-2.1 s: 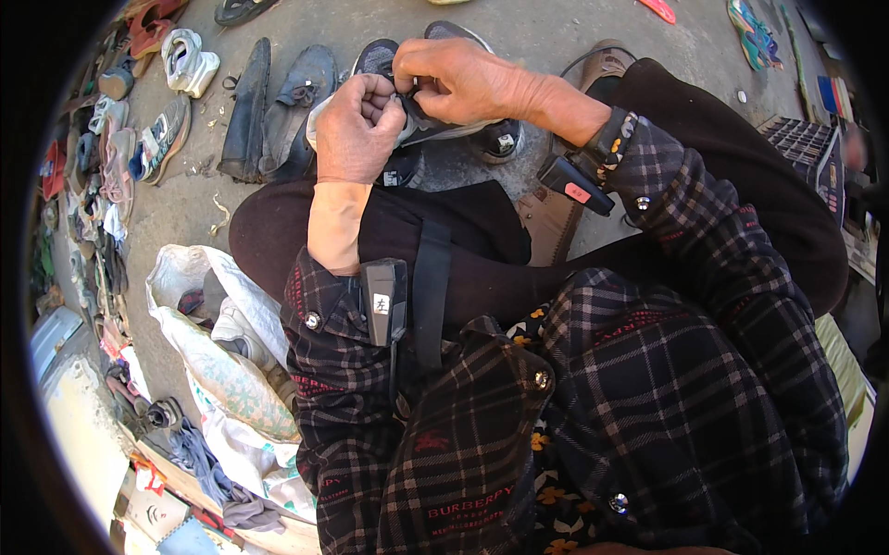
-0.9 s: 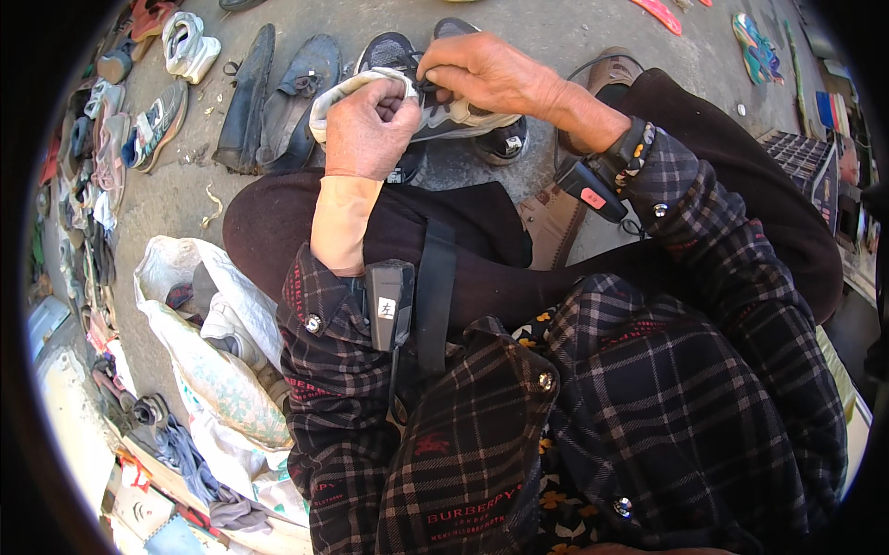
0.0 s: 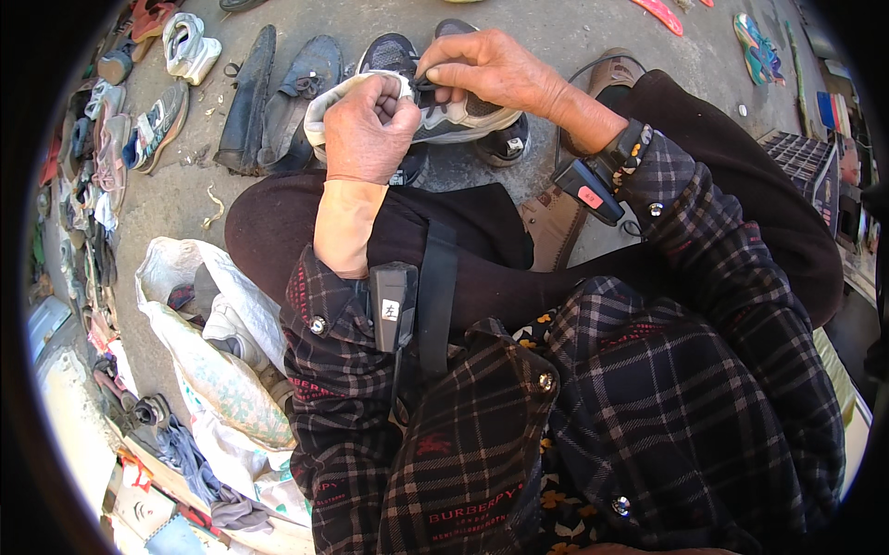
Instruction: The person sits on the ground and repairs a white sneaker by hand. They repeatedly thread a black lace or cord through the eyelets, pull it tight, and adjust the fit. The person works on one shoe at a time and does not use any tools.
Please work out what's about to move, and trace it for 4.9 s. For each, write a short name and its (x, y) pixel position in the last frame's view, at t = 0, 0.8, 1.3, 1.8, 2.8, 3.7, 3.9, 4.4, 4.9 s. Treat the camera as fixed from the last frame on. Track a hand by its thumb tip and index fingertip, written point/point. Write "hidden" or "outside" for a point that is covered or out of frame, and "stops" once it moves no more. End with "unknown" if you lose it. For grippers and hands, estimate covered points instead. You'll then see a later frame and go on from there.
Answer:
right hand: (431, 75)/(419, 77) (433, 89)/(427, 79) (436, 84)/(427, 76) (436, 114)/(434, 104) (400, 76)/(427, 89) (414, 95)/(437, 100) (421, 96)/(435, 103) (428, 98)/(434, 97) (432, 94)/(428, 87)

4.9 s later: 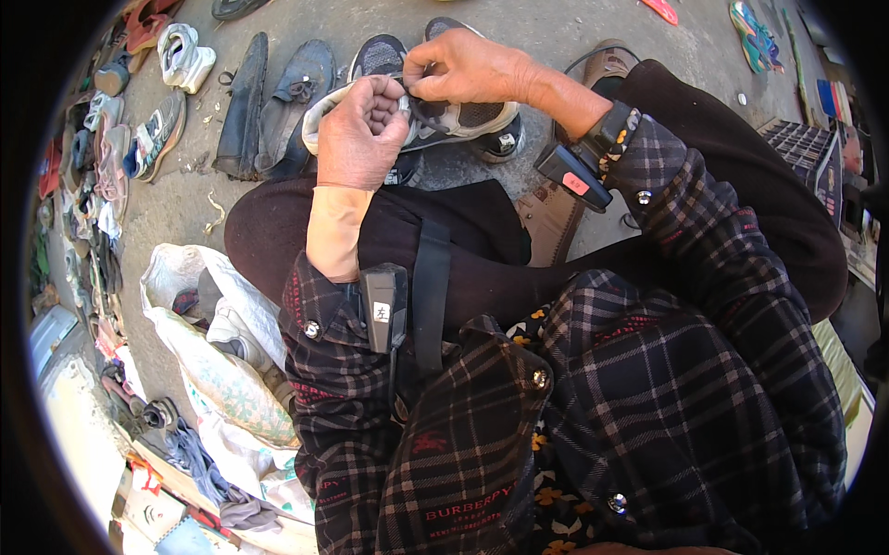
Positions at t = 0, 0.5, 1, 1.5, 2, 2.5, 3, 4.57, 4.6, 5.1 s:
white and grey sneaker with black laces: (415, 111) (413, 107) (411, 110) (412, 106) (414, 107) (400, 105) (372, 95) (361, 122) (361, 122) (381, 116)
left hand: (402, 113)/(396, 93) (416, 108)/(389, 83) (393, 107)/(386, 82) (390, 106)/(399, 84) (399, 94)/(395, 89) (377, 79)/(374, 86) (321, 72)/(334, 74) (278, 75)/(303, 72) (274, 78)/(302, 78) (363, 115)/(344, 118)
right hand: (421, 93)/(417, 86) (433, 111)/(417, 93) (432, 102)/(430, 87) (431, 50)/(431, 49) (411, 40)/(411, 29) (406, 95)/(392, 79) (387, 78)/(394, 86) (388, 33)/(390, 67) (390, 31)/(391, 65) (411, 8)/(408, 38)

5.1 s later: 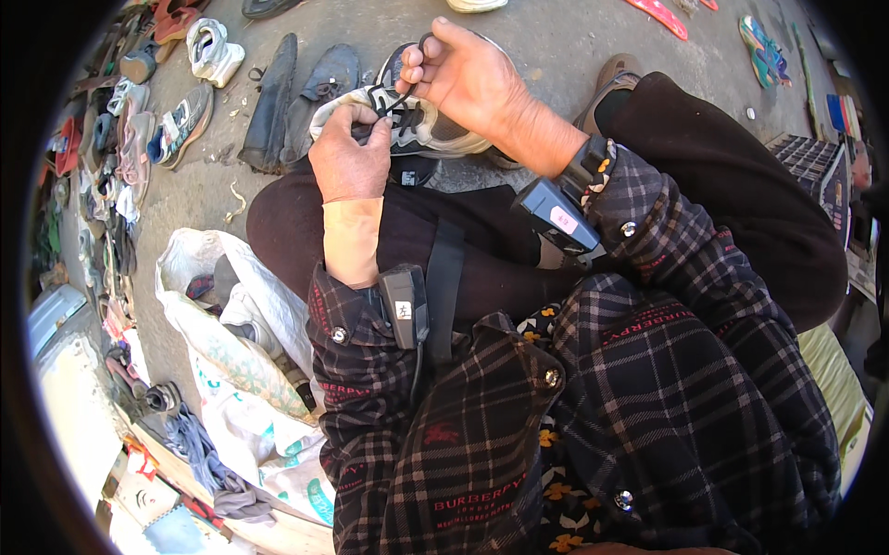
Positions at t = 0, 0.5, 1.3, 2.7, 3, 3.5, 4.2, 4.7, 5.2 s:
white and grey sneaker with black laces: (407, 122) (405, 121) (420, 130) (421, 128) stops
left hand: (389, 120)/(371, 121) (379, 114)/(366, 109) (393, 114)/(383, 104) (383, 114)/(379, 109) (382, 115)/(379, 110) (394, 119)/(391, 113) stops
right hand: (439, 22)/(435, 51) (433, 22)/(432, 55) (413, 105)/(410, 98) (409, 106)/(399, 99) (410, 115)/(405, 106) (409, 107)/(410, 105) (408, 97)/(416, 104) (412, 101)/(418, 106) (413, 103)/(413, 97)

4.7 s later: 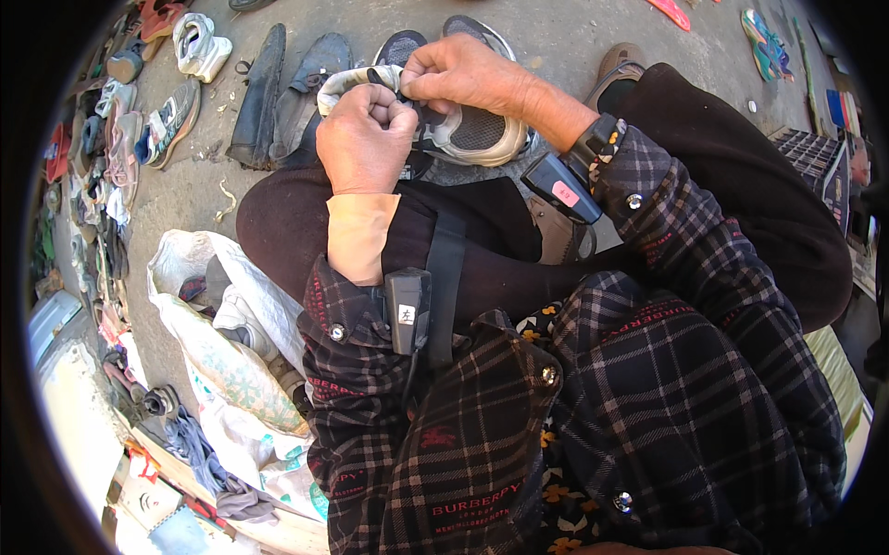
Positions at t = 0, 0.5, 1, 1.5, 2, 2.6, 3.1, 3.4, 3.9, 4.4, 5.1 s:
left hand: (398, 105)/(390, 103) (390, 108)/(387, 106) (397, 106)/(386, 104) (387, 105)/(386, 104) (386, 105)/(381, 106) (380, 98)/(376, 100) (390, 98)/(391, 99) (394, 98)/(393, 100) (398, 97)/(392, 99) (393, 93)/(389, 95) (399, 97)/(395, 98)

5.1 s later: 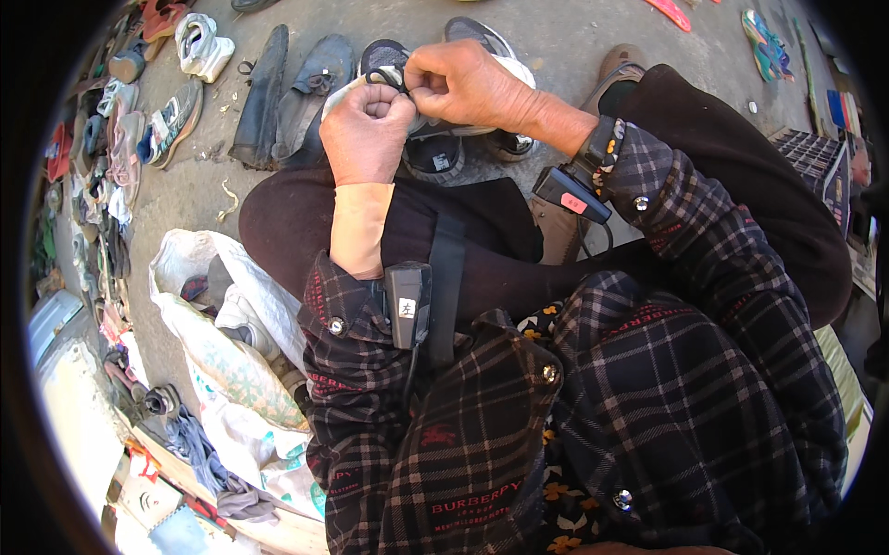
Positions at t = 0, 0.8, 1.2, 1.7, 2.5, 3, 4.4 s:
left hand: (402, 99)/(398, 100) (393, 96)/(391, 98) (399, 101)/(393, 101) (398, 97)/(396, 98) (393, 94)/(392, 92) (386, 94)/(383, 93) (395, 94)/(389, 75)
right hand: (421, 96)/(425, 86) (422, 93)/(420, 85) (416, 94)/(418, 91) (423, 93)/(420, 89) (420, 94)/(420, 87) (409, 95)/(413, 83) (414, 77)/(413, 73)

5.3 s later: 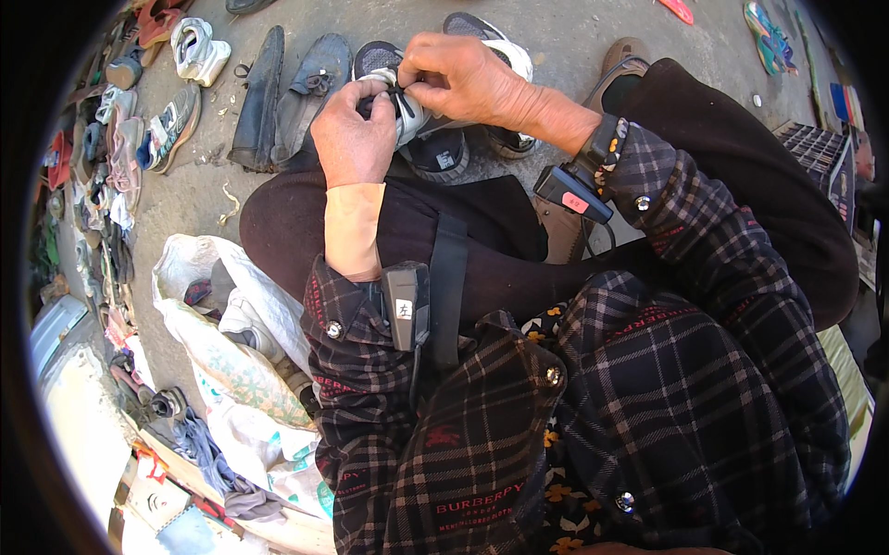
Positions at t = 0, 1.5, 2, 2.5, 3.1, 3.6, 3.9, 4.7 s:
left hand: (382, 97)/(377, 88) (395, 100)/(393, 99) (393, 105)/(395, 101) (390, 99)/(389, 101) (401, 98)/(401, 98) stops

